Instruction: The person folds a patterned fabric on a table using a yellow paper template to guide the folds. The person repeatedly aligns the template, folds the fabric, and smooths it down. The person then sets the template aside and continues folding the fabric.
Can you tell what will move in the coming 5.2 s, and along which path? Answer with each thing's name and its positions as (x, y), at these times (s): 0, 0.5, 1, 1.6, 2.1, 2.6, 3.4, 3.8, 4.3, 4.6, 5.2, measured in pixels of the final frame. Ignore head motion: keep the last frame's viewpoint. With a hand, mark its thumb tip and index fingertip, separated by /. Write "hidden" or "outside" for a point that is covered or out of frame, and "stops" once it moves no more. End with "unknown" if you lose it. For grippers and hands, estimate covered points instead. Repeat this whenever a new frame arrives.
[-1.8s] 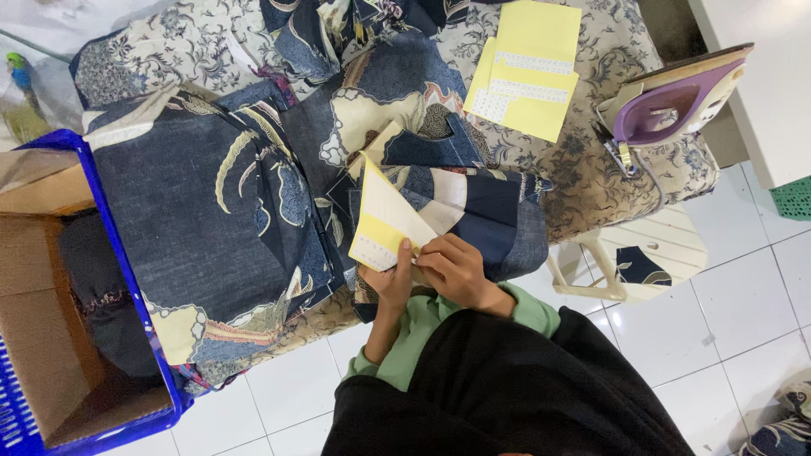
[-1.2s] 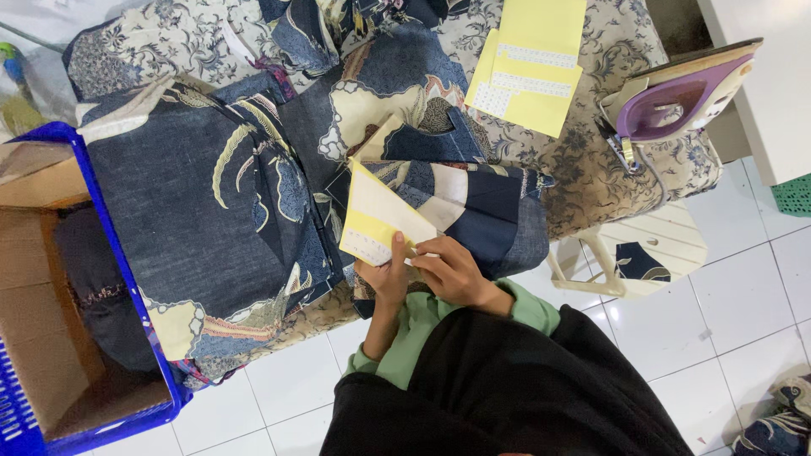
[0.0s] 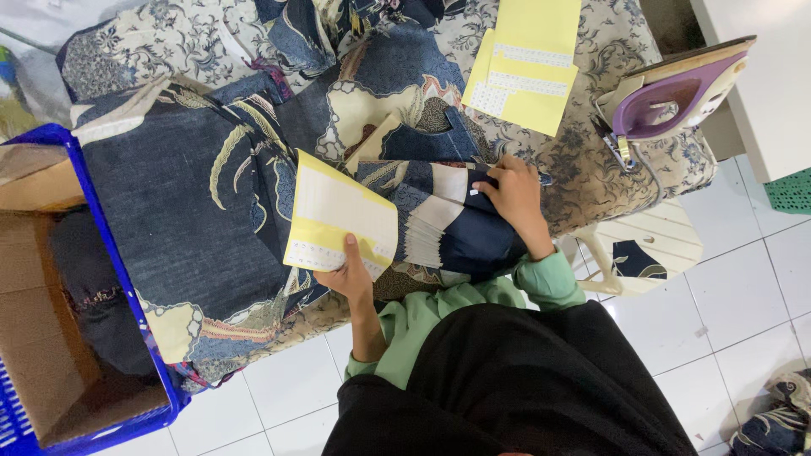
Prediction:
yellow sticker sheet with wide white label area: (340, 222) (335, 223) (332, 223) (327, 226) (329, 227) (371, 224) (365, 220) (363, 237) (359, 233) (361, 235) (340, 231)
left hand: (347, 236)/(339, 231) (342, 240)/(328, 235) (338, 242)/(329, 236) (332, 242)/(326, 238) (336, 243)/(328, 237) (417, 249)/(406, 241) (404, 231)/(400, 234) (401, 230)/(398, 234) (393, 225)/(392, 230) (395, 225)/(393, 230) (379, 226)/(372, 228)
right hand: (476, 187)/(489, 176) (467, 191)/(478, 181) (482, 190)/(488, 187) (479, 190)/(489, 175) (468, 228)/(466, 217) (416, 253)/(419, 240) (417, 255)/(420, 250) (415, 262)/(416, 253) (417, 263)/(420, 242) (415, 264)/(416, 253) (484, 192)/(486, 187)

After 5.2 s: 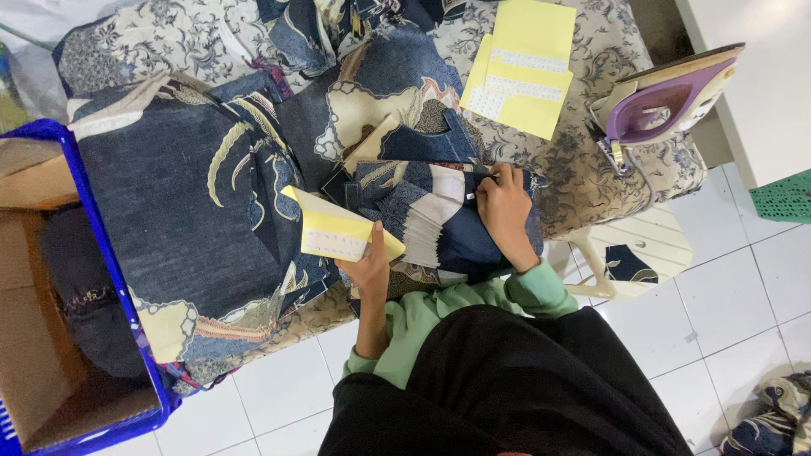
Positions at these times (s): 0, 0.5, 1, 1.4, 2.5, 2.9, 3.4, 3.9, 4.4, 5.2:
yellow sticker sheet with wide white label area: (340, 228) (331, 229) (327, 228) (327, 227) (322, 230) (321, 227) (317, 228) (324, 229) (423, 228) (762, 269)
folded stack of navy and white patterned fabric pieces: (449, 218) (448, 217) (449, 216) (447, 215) (450, 217) (447, 216) (447, 216) (447, 220) (507, 199) (459, 221)
left hand: (378, 224)/(371, 225) (371, 226)/(357, 223) (365, 225)/(353, 222) (365, 224)/(354, 221) (360, 226)/(345, 221) (359, 224)/(347, 221) (357, 226)/(343, 223) (364, 226)/(349, 222) (410, 263)/(399, 228) (411, 192)/(410, 181)
right hand: (482, 192)/(484, 187) (466, 191)/(473, 179) (478, 185)/(487, 181) (470, 190)/(474, 182) (482, 191)/(486, 183) (471, 208)/(485, 199) (478, 198)/(486, 182) (473, 217)/(461, 194) (478, 221)/(467, 168) (616, 205)/(597, 198)

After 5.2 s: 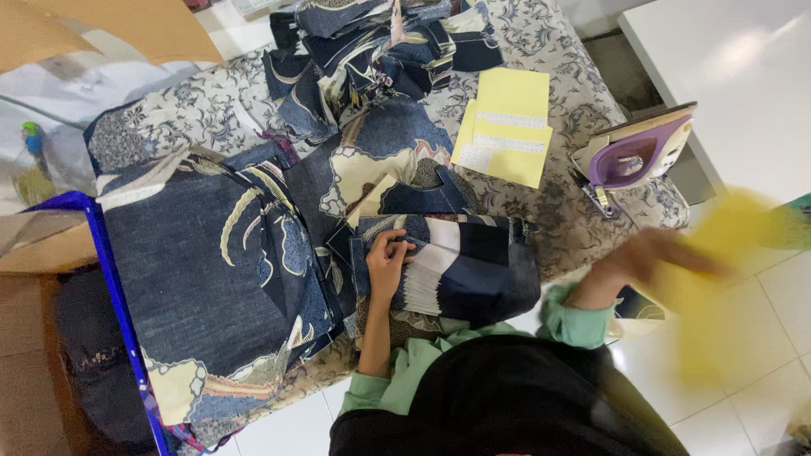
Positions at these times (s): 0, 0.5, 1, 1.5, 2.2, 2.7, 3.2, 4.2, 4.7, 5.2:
yellow sticker sheet with wide white label area: (722, 285) (578, 371) (530, 113) (506, 89) stops
yellow sticker sheet with narrow white label strip: (499, 151) (499, 151) (504, 153) (509, 156) (511, 142) (441, 224) (448, 261) (448, 261) (448, 261) (429, 219)
folded stack of navy and white patterned fabric pieces: (450, 266) (447, 265) (452, 269) (446, 269) (450, 276) (454, 294) stops
left hand: (404, 243)/(403, 232) (403, 241)/(403, 233) (408, 244)/(410, 236) (412, 243)/(414, 235) (415, 249)/(416, 239) (429, 241)/(434, 228) outside outside (258, 213)/(246, 187) (394, 202)/(383, 199)
right hand: (587, 239)/(570, 235) (580, 219)/(582, 201) (553, 156)/(572, 124) (494, 170)/(499, 161) (500, 155)/(512, 157) (465, 293)/(454, 263) outside outside (563, 246)/(578, 213) (496, 268)/(499, 241)

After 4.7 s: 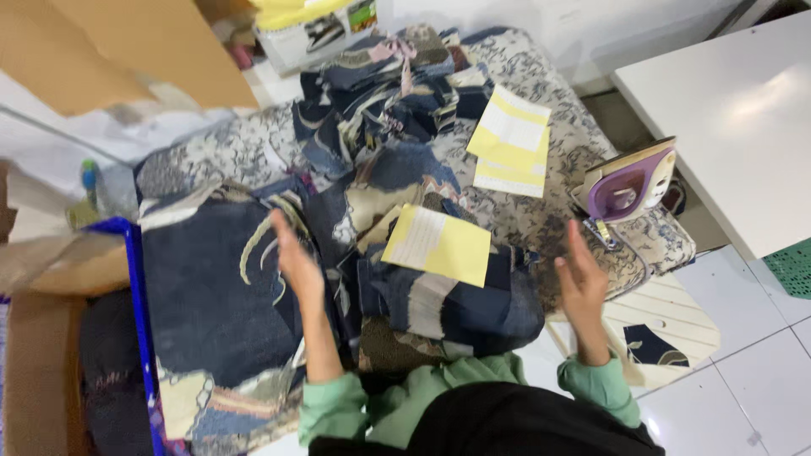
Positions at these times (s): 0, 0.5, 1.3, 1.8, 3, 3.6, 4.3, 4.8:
yellow sticker sheet with narrow white label strip: (437, 244) (437, 238) (405, 245) (388, 261) (337, 257) (327, 267) (323, 272) (324, 273)
folded stack of navy and white patterned fabric pieces: (452, 301) (452, 301) (452, 301) (452, 301) (445, 286) (447, 291) stops
left hand: (283, 224)/(274, 204) (406, 228)/(396, 226) (424, 272)/(418, 269) (424, 275)/(416, 287) (354, 280)/(345, 276) (341, 292)/(331, 291) stops
right hand: (561, 256)/(573, 225) (501, 283)/(502, 257) (434, 290)/(435, 284) (436, 299)/(437, 293) (460, 267)/(468, 256) (470, 273)/(476, 264) (460, 275)/(463, 258) (466, 271)/(470, 266)

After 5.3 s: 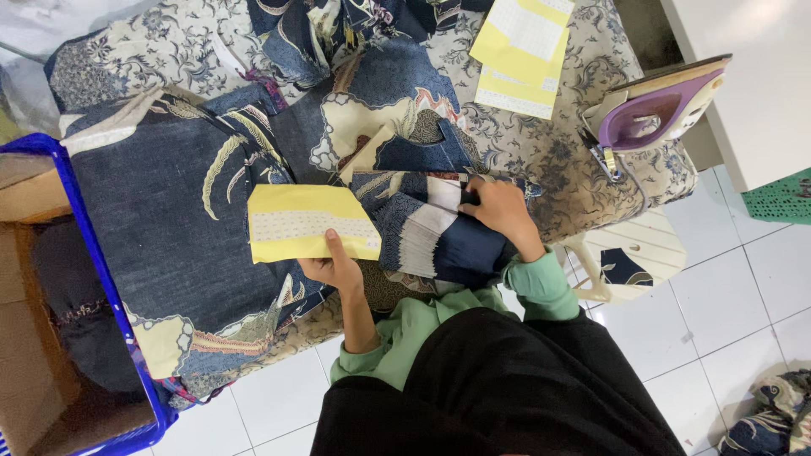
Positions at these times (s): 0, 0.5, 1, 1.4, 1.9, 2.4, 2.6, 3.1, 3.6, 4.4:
yellow sticker sheet with narrow white label strip: (312, 224) (332, 207) (358, 210) (357, 207) (330, 215) (318, 220) (321, 220) (325, 219) (372, 213) (400, 183)
folded stack of navy and white patterned fabric pieces: (446, 228) (444, 224) (454, 208) (454, 208) (447, 227) (445, 227) (445, 227) (449, 228) (464, 206) (464, 206)
left hand: (327, 234)/(316, 233) (355, 227)/(363, 229) (409, 226)/(402, 223) (402, 224)/(398, 223) (375, 223)/(372, 220) (362, 225)/(356, 222) (365, 226)/(359, 220) (369, 226)/(363, 220) (364, 226)/(357, 221) (416, 249)/(417, 242)
right hand: (462, 209)/(470, 191) (441, 241)/(433, 233) (424, 245)/(429, 242) (427, 251)/(432, 244) (472, 202)/(476, 194) (458, 234)/(459, 232) (464, 203)/(471, 193) (466, 223)/(472, 220) (419, 245)/(415, 227) (419, 248)/(428, 240)

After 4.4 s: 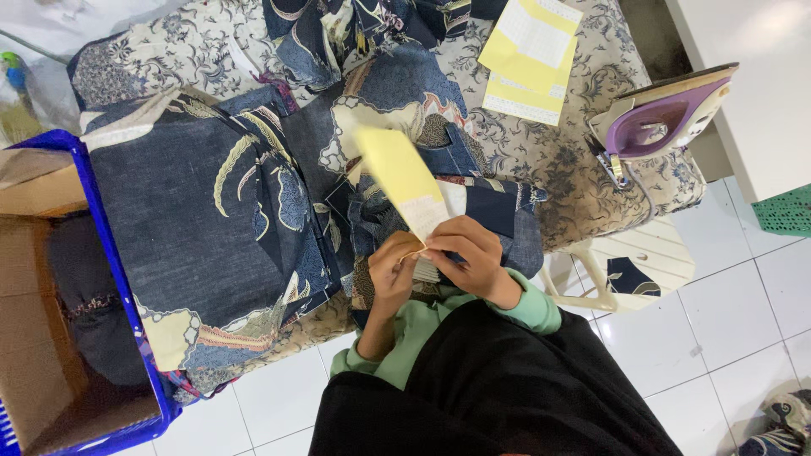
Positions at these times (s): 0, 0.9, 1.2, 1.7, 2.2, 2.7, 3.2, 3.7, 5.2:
yellow sticker sheet with narrow white label strip: (405, 184) (368, 181) (369, 175) (362, 176) (364, 176) (358, 179) (360, 181) (400, 202) (414, 213)
folded stack of navy and white patterned fabric pieces: (469, 206) (453, 230) (453, 230) (451, 229) (452, 230) (453, 231) (450, 231) (465, 221) (465, 221)
left hand: (420, 249)/(421, 243) (373, 227)/(365, 218) (367, 227)/(358, 219) (363, 227)/(354, 219) (365, 227)/(357, 220) (360, 227)/(352, 219) (361, 227)/(352, 219) (396, 229)/(391, 221) (405, 222)/(399, 230)
right hand: (423, 248)/(431, 240) (480, 201)/(486, 201) (463, 232)/(468, 227) (480, 203)/(482, 204) (468, 213)/(472, 197) (478, 207)/(478, 197) (473, 203)/(476, 200) (436, 241)/(432, 211) (420, 254)/(423, 253)

